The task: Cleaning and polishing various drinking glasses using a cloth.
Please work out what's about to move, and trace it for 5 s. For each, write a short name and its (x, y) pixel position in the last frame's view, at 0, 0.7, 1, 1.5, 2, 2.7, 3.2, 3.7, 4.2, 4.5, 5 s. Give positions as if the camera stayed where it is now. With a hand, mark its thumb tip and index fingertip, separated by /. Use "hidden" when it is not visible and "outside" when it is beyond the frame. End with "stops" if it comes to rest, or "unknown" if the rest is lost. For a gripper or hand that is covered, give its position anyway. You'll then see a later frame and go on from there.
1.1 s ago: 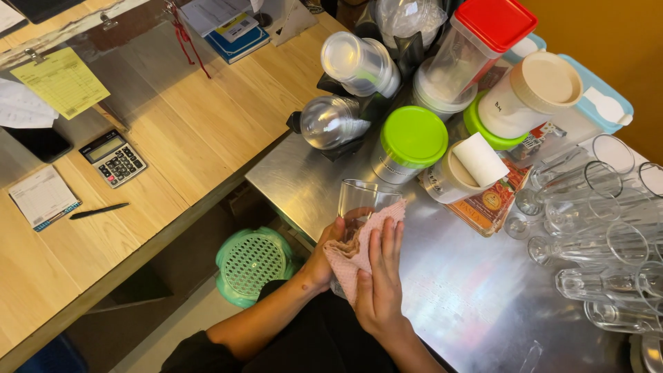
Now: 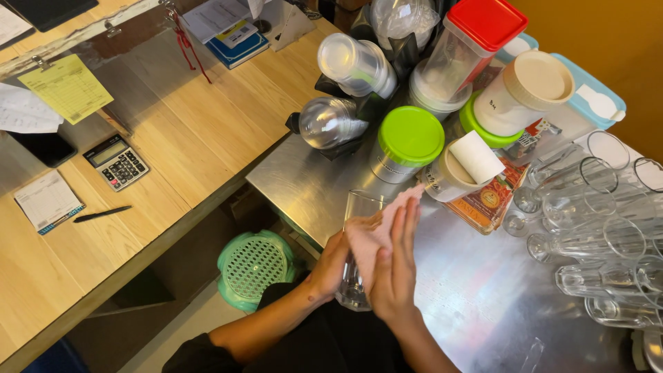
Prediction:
tall clear drinking glass: (359, 251) (358, 237) (362, 252) (354, 245) (370, 265) (360, 247) (364, 259) (350, 233) (365, 259) (360, 252) (359, 251)
pink cloth: (374, 236) (359, 250) (383, 229) (382, 245) (399, 227) (385, 255) (406, 225) (366, 250) (398, 229) (401, 228) (372, 241)
left hand: (350, 235)/(372, 233) (337, 218)/(366, 214) (352, 234)/(372, 230) (333, 224)/(362, 218) (357, 237)/(382, 244) (338, 222)/(369, 222) (350, 234)/(376, 239) (341, 221)/(351, 204) (367, 249)/(384, 233) (355, 242)/(374, 223) (356, 238)/(375, 227)
right hand: (386, 246)/(404, 208) (372, 266)/(382, 227) (395, 239)/(408, 199) (387, 254)/(381, 229) (412, 236)/(423, 197) (392, 267)/(395, 233) (414, 234)/(404, 213) (376, 256)/(383, 222) (412, 240)/(426, 202) (406, 242)/(408, 210) (386, 254)/(397, 216)

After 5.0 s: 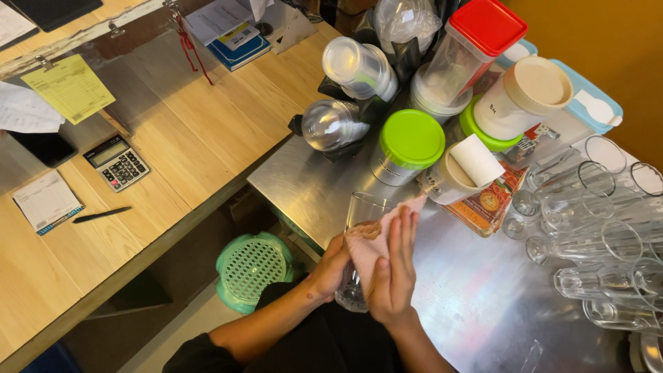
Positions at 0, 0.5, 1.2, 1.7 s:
tall clear drinking glass: (360, 252) (358, 253) (361, 255) (350, 233)
pink cloth: (374, 242) (397, 226) (384, 227) (358, 258)
left hand: (358, 239)/(376, 229) (355, 238)/(371, 224) (358, 236)/(375, 226) (342, 222)/(361, 208)
right hand: (388, 255)/(399, 217) (400, 241)/(388, 222) (397, 237)/(410, 198) (371, 268)/(382, 233)

